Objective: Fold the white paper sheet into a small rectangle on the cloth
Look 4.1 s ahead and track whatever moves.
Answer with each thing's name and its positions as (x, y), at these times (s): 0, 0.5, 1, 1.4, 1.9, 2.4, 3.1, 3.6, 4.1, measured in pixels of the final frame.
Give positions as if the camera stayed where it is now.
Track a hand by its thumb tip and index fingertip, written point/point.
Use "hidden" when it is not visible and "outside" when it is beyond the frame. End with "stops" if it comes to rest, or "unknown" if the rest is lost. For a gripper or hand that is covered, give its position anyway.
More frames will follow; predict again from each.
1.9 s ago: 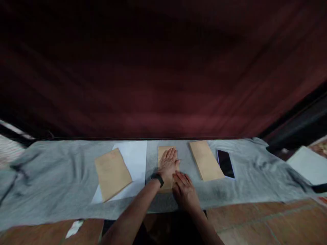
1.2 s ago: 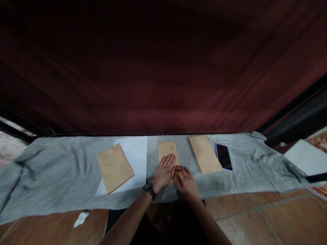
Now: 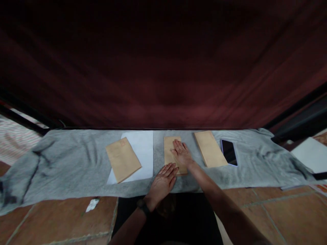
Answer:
left hand: (175, 179)/(180, 170) (175, 178)/(179, 170) (172, 176)/(175, 171) (170, 175)/(175, 170) (170, 174)/(174, 170) (174, 172)/(176, 165) (182, 148)/(179, 140) (172, 149)/(170, 142) (182, 184)/(180, 170)
right hand: (173, 151)/(173, 142) (181, 175)/(178, 164) (185, 173)/(180, 170) (185, 173)/(181, 171) (182, 174)/(177, 168) (179, 182)/(176, 172) (178, 181)/(175, 170) (178, 181)/(176, 170) (181, 183)/(176, 171)

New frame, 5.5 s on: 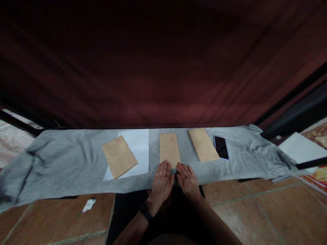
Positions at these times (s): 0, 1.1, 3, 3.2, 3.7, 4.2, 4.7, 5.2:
brown paper envelope: (170, 150) (170, 150) (169, 151) (169, 149) (176, 143) (169, 153) stops
left hand: (172, 175)/(170, 164) (179, 144)/(177, 138) (163, 171)/(163, 161) (164, 168)/(166, 157) (168, 160)/(167, 155) (161, 170)/(161, 162) (178, 160)/(180, 153) (178, 144)/(177, 137)
right hand: (180, 176)/(176, 166) (179, 174)/(176, 165) (175, 175)/(172, 166) (174, 173)/(171, 165) (181, 159)/(178, 162) (176, 174)/(173, 167) (173, 179)/(172, 170) (173, 178)/(171, 167)

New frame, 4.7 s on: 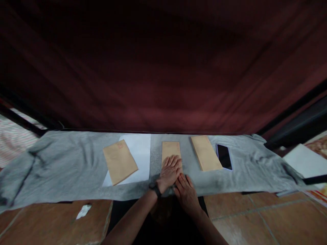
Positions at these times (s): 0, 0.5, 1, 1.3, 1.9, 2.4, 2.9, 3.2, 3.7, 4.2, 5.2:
left hand: (180, 168)/(182, 160) (180, 151)/(179, 143) (176, 170)/(178, 161) (175, 193)/(174, 175) (174, 199)/(172, 178) (171, 201)/(169, 179) (170, 199)/(170, 180) (171, 197)/(171, 180) (175, 193)/(176, 177) (177, 195)/(178, 178) (176, 196)/(179, 179)
right hand: (175, 188)/(173, 178) (174, 187)/(173, 175) (175, 187)/(174, 176) (176, 188)/(174, 177) (178, 191)/(175, 179) (181, 191)/(179, 179) (177, 190)/(174, 179) (181, 190)/(178, 179) (180, 188)/(177, 178) (173, 167)/(171, 158) (168, 151)/(170, 144)

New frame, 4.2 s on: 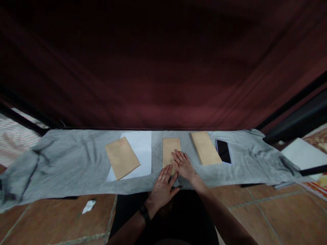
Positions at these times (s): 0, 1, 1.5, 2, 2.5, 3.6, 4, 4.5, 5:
brown paper envelope: (173, 155) (172, 156) (172, 155) (172, 154) (204, 140) (205, 149) stops
white paper sheet: (133, 154) (133, 154) (133, 154) (133, 154) (133, 154) (132, 156) (131, 155) (164, 152) (163, 154)
left hand: (178, 188)/(179, 172) (177, 189)/(180, 173) (174, 184)/(175, 172) (168, 179)/(171, 168) (167, 180)/(171, 170) (136, 183)/(137, 172) (134, 181)/(132, 171) (131, 176)/(129, 168) (134, 177)/(140, 165)
right hand: (174, 162)/(172, 154) (169, 147)/(171, 141) (182, 170)/(181, 162) (180, 168)/(182, 163) (219, 154)/(221, 149) (156, 162)/(153, 164) (146, 163)/(146, 166) (181, 162)/(180, 162) (181, 161)/(180, 159)

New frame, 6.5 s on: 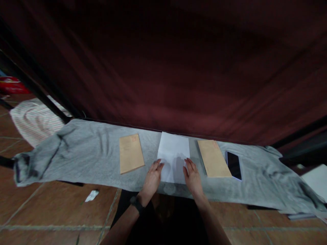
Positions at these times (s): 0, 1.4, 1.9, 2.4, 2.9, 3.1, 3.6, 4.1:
left hand: (157, 172)/(165, 164) (171, 147)/(171, 141) (164, 146)/(162, 139) (165, 169)/(165, 158) (174, 181)/(179, 172) (174, 181)/(179, 172) (174, 181)/(177, 171) (177, 158)/(176, 149)
right hand: (185, 169)/(185, 161) (174, 144)/(174, 139) (183, 147)/(186, 141) (180, 169)/(181, 159) (185, 175)/(187, 164) (189, 178)/(190, 166) (178, 178)/(178, 166) (177, 177)/(179, 165)

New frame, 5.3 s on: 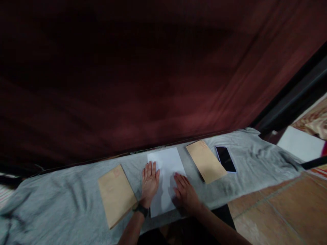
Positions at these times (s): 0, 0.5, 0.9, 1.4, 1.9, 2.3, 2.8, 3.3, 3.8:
white paper sheet: (167, 178) (166, 177) (167, 177) (168, 178) (170, 188) (172, 189) (173, 190) (169, 178) (169, 176)
left hand: (158, 172)/(155, 163) (159, 176)/(157, 166) (162, 210)/(164, 196) (154, 210)/(163, 196) (154, 229)/(163, 217) (148, 217)/(157, 207) (153, 217)/(161, 212) (153, 193)/(153, 192) (152, 181)/(153, 179)
right hand: (175, 188)/(172, 177) (176, 173)/(176, 163) (187, 201)/(184, 189) (189, 206)/(184, 191) (195, 202)/(188, 200) (197, 205)/(191, 202) (195, 207)/(188, 204) (190, 183)/(187, 176) (187, 176)/(186, 165)

